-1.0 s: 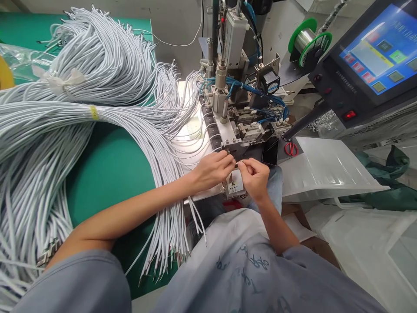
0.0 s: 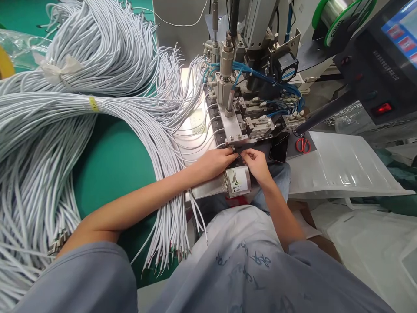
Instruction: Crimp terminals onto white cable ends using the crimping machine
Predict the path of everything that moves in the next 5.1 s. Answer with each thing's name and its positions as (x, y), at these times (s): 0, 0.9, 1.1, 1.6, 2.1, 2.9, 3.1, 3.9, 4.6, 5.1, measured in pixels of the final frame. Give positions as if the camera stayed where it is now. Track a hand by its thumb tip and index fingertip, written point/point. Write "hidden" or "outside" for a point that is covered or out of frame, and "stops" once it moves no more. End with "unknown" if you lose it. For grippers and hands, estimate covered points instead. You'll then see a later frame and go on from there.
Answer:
white cable: (238, 155) (238, 155) (235, 157) (232, 158) (232, 160) (221, 154) (217, 133) stops
white cable: hidden hidden hidden hidden hidden (203, 208) (219, 197) (249, 172) (248, 171) (245, 168)
left hand: (229, 159)/(232, 159) (228, 162)/(234, 158) (222, 164)/(225, 163) (217, 164)/(218, 168) (218, 164)/(218, 168) (215, 155)/(218, 156) (242, 172)/(241, 171) (248, 174)/(248, 176) (241, 174)/(247, 176) (237, 169)/(237, 173)
right hand: (240, 153)/(240, 157) (238, 151)/(241, 157) (238, 151)/(242, 160) (243, 159)/(234, 158) (241, 159)/(234, 155) (203, 211)/(203, 215) (222, 200)/(221, 204) (251, 172)/(249, 170) (251, 172)/(251, 180) (249, 170)/(247, 179)

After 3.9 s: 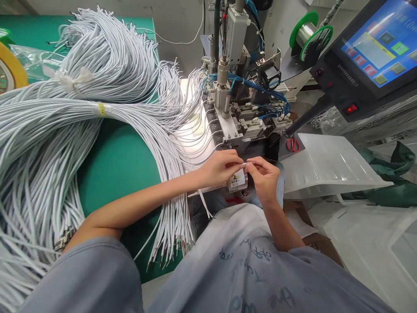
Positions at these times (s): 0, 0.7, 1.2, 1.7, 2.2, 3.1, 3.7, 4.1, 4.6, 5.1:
white cable: (245, 164) (244, 164) (241, 162) (241, 160) (242, 162) (239, 160) (234, 153) stops
left hand: (244, 166)/(245, 169) (238, 167)/(244, 169) (234, 163)/(235, 167) (234, 162)/(232, 168) (243, 165)/(242, 168) (238, 164)/(237, 168) (226, 158)/(228, 159) stops
right hand: (246, 164)/(245, 163) (246, 164)/(247, 172) (245, 163)/(243, 171) (245, 162)/(245, 173) (245, 158)/(239, 165) (242, 154)/(240, 163) (238, 151)/(238, 153) stops

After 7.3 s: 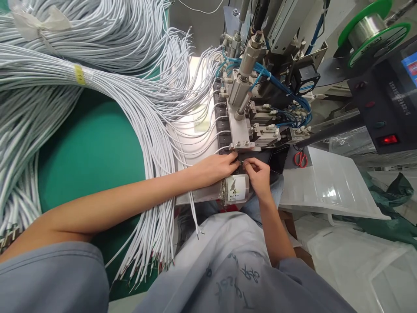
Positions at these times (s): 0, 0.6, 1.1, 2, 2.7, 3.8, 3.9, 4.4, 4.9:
white cable: (241, 162) (242, 161) (241, 161) (236, 164) (230, 165) (224, 133) stops
left hand: (231, 168)/(234, 165) (232, 168)/(234, 166) (231, 167)/(234, 165) (218, 168)/(216, 172) (218, 167)/(218, 171) (247, 176)/(249, 177) (246, 177)/(248, 180) (242, 172)/(241, 176) (242, 172)/(240, 178)
right hand: (244, 162)/(243, 165) (247, 163)/(243, 161) (242, 161)/(242, 163) (242, 171)/(234, 163) (257, 163)/(254, 169) (257, 176)/(250, 173) (253, 177)/(250, 176) (248, 172)/(244, 174) (248, 173)/(245, 176)

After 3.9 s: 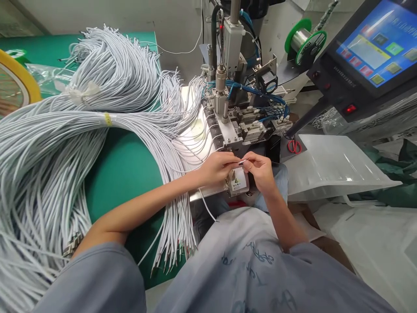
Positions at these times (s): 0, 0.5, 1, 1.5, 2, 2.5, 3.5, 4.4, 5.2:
white cable: (241, 163) (238, 159) (239, 161) (238, 162) (236, 156) (236, 155) (231, 158) (225, 154) (215, 136)
white cable: (207, 205) (207, 205) (207, 205) (207, 205) (207, 205) (207, 205) (207, 205) (207, 205) (240, 159)
left hand: (240, 164)/(243, 167) (236, 161)/(237, 166) (236, 162)/(236, 167) (233, 159)/(231, 166) (229, 160)/(230, 165) (228, 161)/(234, 159) (218, 165)/(219, 168) (214, 160)/(216, 163) (237, 160)/(241, 164)
right hand: (243, 162)/(243, 162) (241, 160)/(238, 163) (241, 161)/(240, 164) (240, 161)/(240, 169) (243, 156)/(240, 158) (238, 155)/(239, 159) (237, 152)/(241, 159) (226, 191)/(222, 191) (242, 160)/(244, 152)

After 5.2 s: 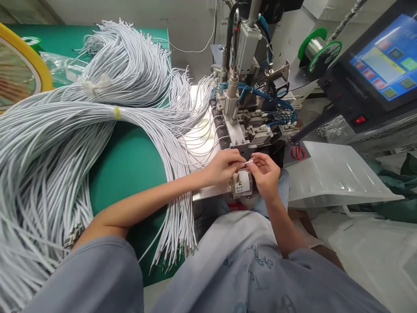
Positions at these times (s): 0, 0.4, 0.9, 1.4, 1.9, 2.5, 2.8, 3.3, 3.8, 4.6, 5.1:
white cable: (248, 162) (247, 164) (245, 163) (244, 162) (241, 157) (241, 157) (242, 157) (241, 157) (229, 155) hidden hidden
bunch of white cables: (203, 96) (203, 96) (203, 96) (203, 96) (203, 96) (203, 96) (203, 96) (203, 96) (203, 96) (194, 97) (176, 80)
left hand: (244, 163)/(247, 167) (244, 165)/(245, 172) (243, 165)/(242, 170) (238, 162)/(239, 166) (232, 162)/(233, 164) (232, 164)/(238, 161) (233, 164)/(237, 162) (233, 164)/(237, 161) (219, 162)/(220, 164) (204, 108)/(195, 99) (191, 91)/(188, 80)
right hand: (249, 163)/(251, 155) (248, 162)/(245, 163) (247, 161)/(243, 165) (247, 160)/(245, 169) (245, 158)/(243, 160) (244, 159)/(244, 162) (244, 157)/(244, 162) (242, 156)/(245, 163) (249, 155)/(248, 163) (233, 174)/(232, 181) (234, 173)/(234, 182)

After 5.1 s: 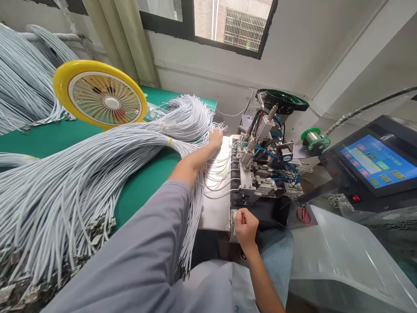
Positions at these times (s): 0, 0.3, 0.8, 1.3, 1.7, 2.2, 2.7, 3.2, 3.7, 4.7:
bunch of white cables: (216, 132) (215, 141) (217, 134) (217, 142) stops
white cable: hidden hidden hidden hidden (200, 214) (242, 243) (259, 203) (257, 198) (254, 198) (248, 202)
left hand: (223, 140)/(224, 134) (224, 160)/(223, 150) (227, 143)/(225, 137) (204, 167)/(199, 170) (194, 218)/(187, 226) (265, 248)/(257, 240) (257, 201)/(258, 206) (254, 199)/(255, 203) (252, 200)/(250, 204) (236, 205)/(237, 209)
right hand: (239, 213)/(238, 223) (238, 213)/(235, 222) (240, 212)/(237, 222) (241, 214)/(238, 222) (205, 209)/(204, 200) (224, 217)/(216, 221) (262, 203)/(261, 203) (258, 197)/(255, 199) (258, 197)/(253, 198) (252, 203)/(251, 205)

